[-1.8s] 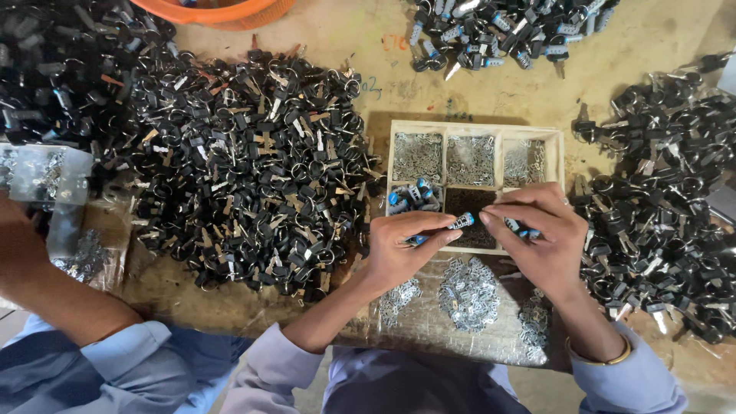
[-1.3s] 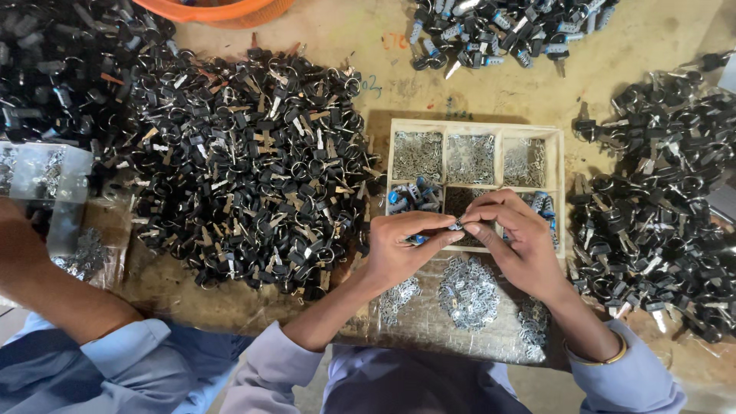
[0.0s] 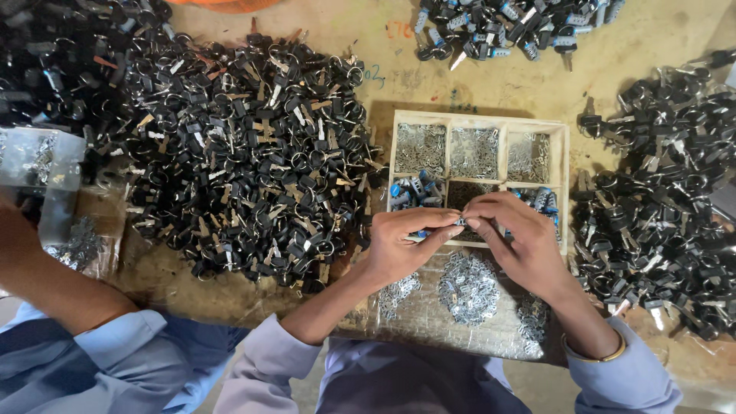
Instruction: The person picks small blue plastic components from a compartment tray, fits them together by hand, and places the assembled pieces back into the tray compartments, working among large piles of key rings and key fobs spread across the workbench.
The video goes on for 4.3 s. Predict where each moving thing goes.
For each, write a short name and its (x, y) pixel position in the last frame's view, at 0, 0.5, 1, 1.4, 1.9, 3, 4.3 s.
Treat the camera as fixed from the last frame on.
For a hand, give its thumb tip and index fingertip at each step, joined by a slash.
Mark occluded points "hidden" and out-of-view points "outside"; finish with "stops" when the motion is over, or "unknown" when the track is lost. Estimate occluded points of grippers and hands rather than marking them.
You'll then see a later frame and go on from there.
blue-tipped slotted lock cylinder: (459, 222) (461, 220) (464, 218) (461, 218) (465, 216) (461, 218) (448, 234)
blue-tipped slotted lock cylinder: (507, 235) (509, 232) (515, 213) (509, 227) (511, 195) (516, 229) hidden
left hand: (454, 229)/(454, 215) (455, 229)/(455, 215) (452, 228)/(450, 214) (450, 229)/(450, 213) (451, 228)/(453, 213) (451, 230)/(451, 216) (435, 243)/(432, 228)
right hand: (472, 225)/(469, 212) (474, 225)/(465, 212) (489, 203)/(492, 197) (475, 220)/(471, 209) (484, 214)/(475, 198) (480, 219)/(476, 209) (500, 311)/(522, 316)

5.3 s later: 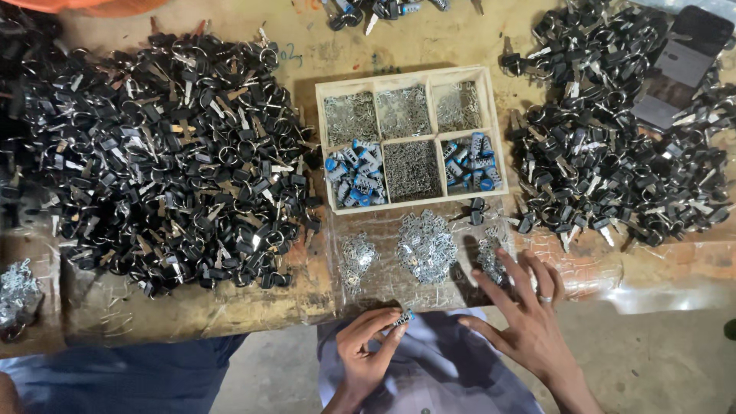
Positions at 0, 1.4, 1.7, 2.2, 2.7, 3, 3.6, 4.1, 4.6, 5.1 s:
blue-tipped slotted lock cylinder: (403, 319) (409, 308) (413, 307) (411, 311) (406, 306) (409, 305) (410, 308) (408, 305) (415, 309) (413, 314)
right hand: (463, 322)/(473, 279) (433, 314)/(429, 304) (425, 316)/(428, 304) (466, 315)/(477, 286) (462, 321)/(460, 309) (427, 317)/(426, 307) (459, 314)/(461, 291) (433, 316)/(428, 308) (425, 324)/(429, 311) (508, 313)/(539, 282)

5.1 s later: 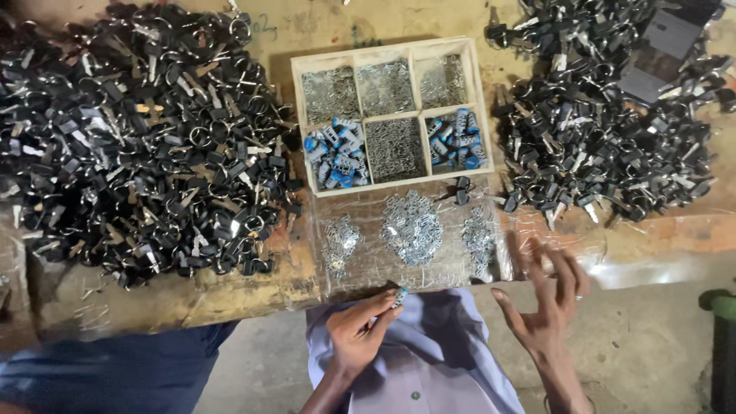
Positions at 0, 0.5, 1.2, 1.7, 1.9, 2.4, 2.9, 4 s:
blue-tipped slotted lock cylinder: (400, 296) (399, 295) (398, 289) (400, 286) (403, 287) (405, 288) (393, 289) (395, 280)
left hand: (397, 309)/(389, 298) (395, 307)/(388, 296) (394, 304)/(388, 292) (399, 300)/(392, 287) (400, 301)/(393, 288) (400, 302)/(396, 289) (390, 304)/(382, 292) (387, 295)/(386, 280)
right hand: (494, 291)/(524, 260) (459, 310)/(467, 276) (456, 303)/(456, 296) (420, 296)/(415, 286) (415, 297)/(419, 286) (416, 302)/(422, 291) (451, 295)/(461, 271) (403, 292)/(403, 275)

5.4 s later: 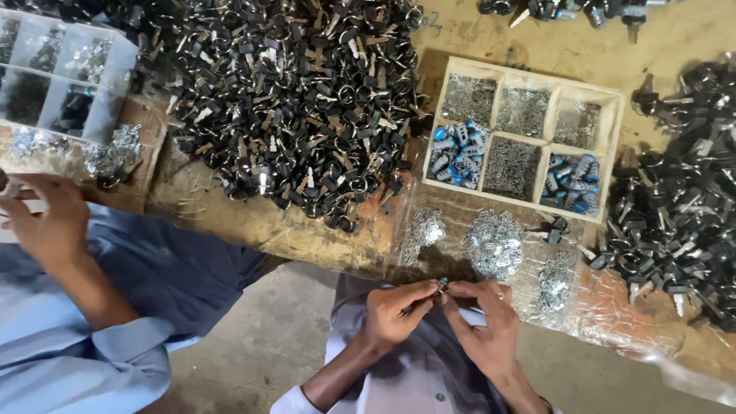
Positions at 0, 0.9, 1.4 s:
blue-tipped slotted lock cylinder: (442, 286) (412, 296) (423, 285)
left hand: (431, 300)/(431, 284) (407, 295)/(414, 287) (415, 287)/(423, 273)
right hand: (446, 301)/(453, 287) (550, 297)/(575, 290) (445, 291)/(452, 282)

